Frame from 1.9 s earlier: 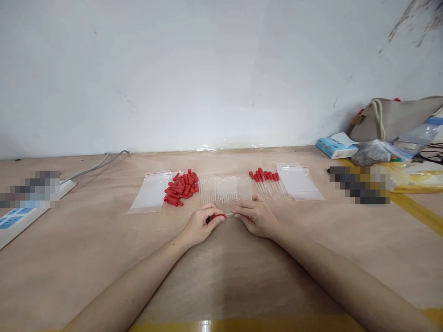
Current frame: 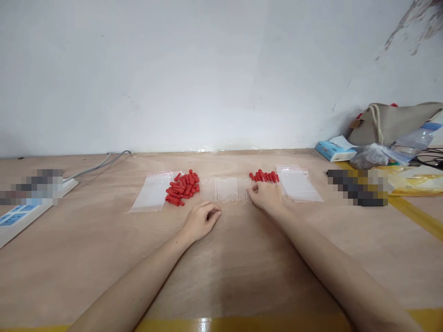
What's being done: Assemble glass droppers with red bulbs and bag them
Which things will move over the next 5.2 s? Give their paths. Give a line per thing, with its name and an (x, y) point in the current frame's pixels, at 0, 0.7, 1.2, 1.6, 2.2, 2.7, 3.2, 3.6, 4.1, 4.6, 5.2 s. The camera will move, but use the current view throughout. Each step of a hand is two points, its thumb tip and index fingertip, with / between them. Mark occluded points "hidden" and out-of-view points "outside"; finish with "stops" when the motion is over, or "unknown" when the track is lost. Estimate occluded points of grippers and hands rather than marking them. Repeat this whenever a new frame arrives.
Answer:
red rubber bulb: hidden (176, 190) (216, 197) (224, 205) (219, 205) (222, 212) (221, 215) (220, 216) (231, 196) (271, 172) hidden
clear glass dropper tube: hidden (251, 184) (243, 196) (238, 206) (234, 209) (234, 212) (234, 213) (232, 214) (244, 197) (277, 182) hidden
left hand: (218, 211)/(218, 213) (183, 189)/(179, 190) (212, 201)/(214, 194) (220, 209)/(225, 203) (224, 208)/(225, 205) (223, 213)/(229, 209) (226, 215)/(229, 216) (227, 217)/(228, 218) (226, 215)/(225, 200) (226, 216)/(227, 210) (227, 216)/(228, 214)
right hand: (250, 189)/(254, 194) (254, 183)/(255, 191) (251, 201)/(246, 199) (242, 209)/(236, 205) (238, 213)/(232, 209) (240, 213)/(233, 212) (241, 212)/(235, 213) (237, 215)/(232, 217) (249, 196)/(246, 199) (275, 181)/(277, 181) (254, 184)/(256, 190)

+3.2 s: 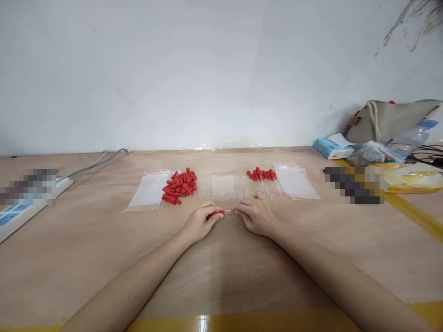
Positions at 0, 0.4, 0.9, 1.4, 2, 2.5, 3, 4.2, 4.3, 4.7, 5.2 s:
red rubber bulb: (218, 213) (217, 214) (228, 195) (269, 170) hidden hidden hidden hidden hidden hidden hidden
clear glass dropper tube: (231, 211) (229, 212) (241, 196) (275, 179) hidden hidden hidden hidden hidden hidden hidden
red rubber bulb: hidden hidden hidden hidden hidden (179, 189) (185, 187) (216, 210) (218, 211) stops
clear glass dropper tube: hidden hidden hidden hidden hidden (245, 186) (248, 185) (230, 210) stops
left hand: (223, 213)/(226, 214) (224, 216)/(226, 216) (223, 213)/(222, 198) (223, 214)/(224, 209) (224, 214)/(225, 212) (188, 187)/(183, 185) (196, 185)/(190, 183) (222, 211)/(224, 210) (223, 213)/(225, 212) (225, 216)/(227, 217) (226, 216)/(228, 216)
right hand: (238, 210)/(233, 211) (234, 213)/(230, 215) (247, 194)/(243, 197) (272, 179)/(274, 178) (251, 182)/(253, 188) (247, 184)/(249, 188) (250, 188)/(248, 189) (237, 213)/(230, 213) (238, 213)/(231, 213) (237, 212)/(234, 215) (234, 214)/(233, 216)

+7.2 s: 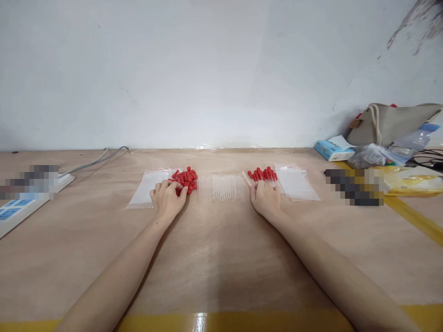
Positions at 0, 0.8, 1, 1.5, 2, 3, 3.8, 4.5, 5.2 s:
red rubber bulb: (179, 189) (179, 187) (203, 188) (217, 207) (216, 205) (217, 212) (260, 168) hidden hidden
clear glass dropper tube: (248, 181) (240, 185) (241, 185) (232, 202) (230, 204) (230, 211) (269, 178) hidden hidden
left hand: (185, 188)/(181, 190) (184, 184)/(181, 187) (200, 193)/(200, 192) (219, 207)/(222, 206) (219, 207)/(221, 205) (223, 214)/(223, 214) (218, 211)/(220, 206) (218, 211)/(219, 209) (195, 190)/(198, 183)
right hand: (254, 187)/(256, 190) (248, 192)/(242, 189) (249, 191)/(244, 190) (239, 202)/(236, 202) (237, 205)/(232, 205) (235, 211)/(233, 215) (267, 179)/(268, 183) (259, 183)/(264, 187) (252, 189)/(256, 197)

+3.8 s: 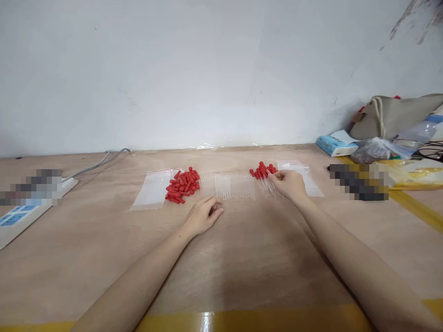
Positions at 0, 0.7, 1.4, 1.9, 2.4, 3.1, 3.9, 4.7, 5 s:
red rubber bulb: hidden hidden hidden hidden (212, 186) (217, 199) (222, 210) (224, 198) (269, 161)
clear glass dropper tube: hidden hidden hidden (249, 184) (244, 186) (230, 198) (233, 207) (238, 198) (276, 172)
left hand: (221, 210)/(223, 205) (221, 210)/(223, 209) (198, 190)/(201, 183) (197, 188)/(200, 186) (208, 194)/(212, 190) (221, 203)/(221, 199) (226, 211)/(228, 211) (222, 208)/(222, 195) (221, 210)/(224, 200)
right hand: (270, 176)/(271, 181) (262, 181)/(266, 185) (254, 188)/(259, 195) (253, 188)/(254, 192) (248, 192)/(244, 190) (239, 204)/(233, 200) (241, 205)/(238, 208) (244, 198)/(243, 199) (275, 173)/(273, 176)

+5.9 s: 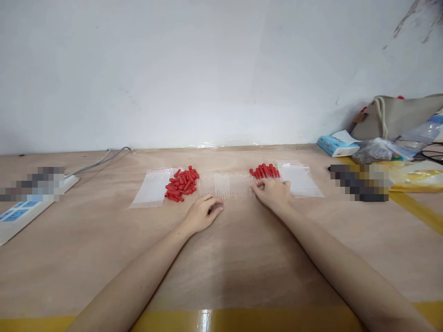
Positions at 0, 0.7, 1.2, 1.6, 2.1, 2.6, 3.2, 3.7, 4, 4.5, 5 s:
red rubber bulb: hidden (173, 190) (187, 184) (214, 200) (215, 198) (218, 207) (217, 209) (217, 206) (243, 171) hidden hidden
clear glass dropper tube: hidden (253, 184) (244, 179) (230, 195) (229, 197) (231, 206) (231, 208) (231, 205) (252, 181) hidden hidden
left hand: (221, 208)/(224, 205) (184, 196)/(182, 190) (197, 184)/(195, 185) (219, 203)/(216, 201) (218, 201)/(220, 198) (222, 208)/(225, 209) (225, 212)/(225, 212) (224, 208)/(226, 205) (218, 204)/(216, 191) (220, 206)/(222, 201) (220, 206)/(222, 203)
right hand: (254, 183)/(259, 189) (255, 185)/(261, 195) (251, 187)/(248, 185) (241, 198)/(236, 197) (239, 201)/(234, 200) (240, 204)/(234, 205) (237, 207)/(236, 210) (236, 206)/(236, 208) (254, 185)/(254, 190) (260, 181)/(262, 190) (253, 181)/(258, 187)

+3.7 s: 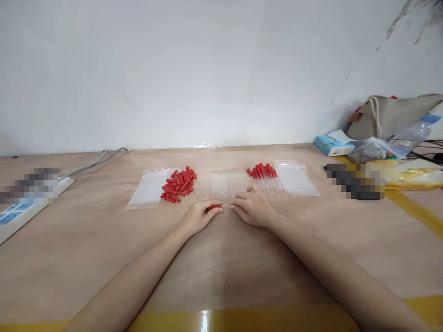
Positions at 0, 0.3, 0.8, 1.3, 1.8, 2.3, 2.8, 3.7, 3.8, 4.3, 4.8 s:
red rubber bulb: (215, 207) (240, 171) hidden hidden hidden hidden hidden hidden hidden hidden hidden
clear glass dropper tube: (228, 206) (249, 181) hidden hidden hidden hidden hidden hidden hidden hidden hidden
red rubber bulb: hidden hidden hidden hidden hidden (167, 186) (168, 189) (218, 200) (217, 200) (217, 204) (218, 210)
clear glass dropper tube: hidden hidden hidden hidden (243, 186) (243, 174) (236, 190) (230, 199) (230, 199) (230, 203) (231, 208)
left hand: (221, 209)/(223, 206) (216, 205)/(214, 191) (217, 207)/(219, 202) (217, 206)/(219, 204) (195, 188)/(193, 190) (175, 189)/(175, 187) (175, 190)/(174, 192) (219, 204)/(222, 200) (219, 205)/(222, 200) (220, 206)/(224, 204) (223, 212)/(225, 212)
right hand: (233, 206)/(233, 208) (251, 185)/(251, 190) (257, 181)/(259, 190) (250, 181)/(255, 187) (246, 182)/(248, 187) (246, 178)/(248, 182) (245, 199)/(241, 194) (240, 202)/(236, 200) (239, 202)/(236, 201) (239, 204)/(233, 205) (239, 206)/(235, 208)

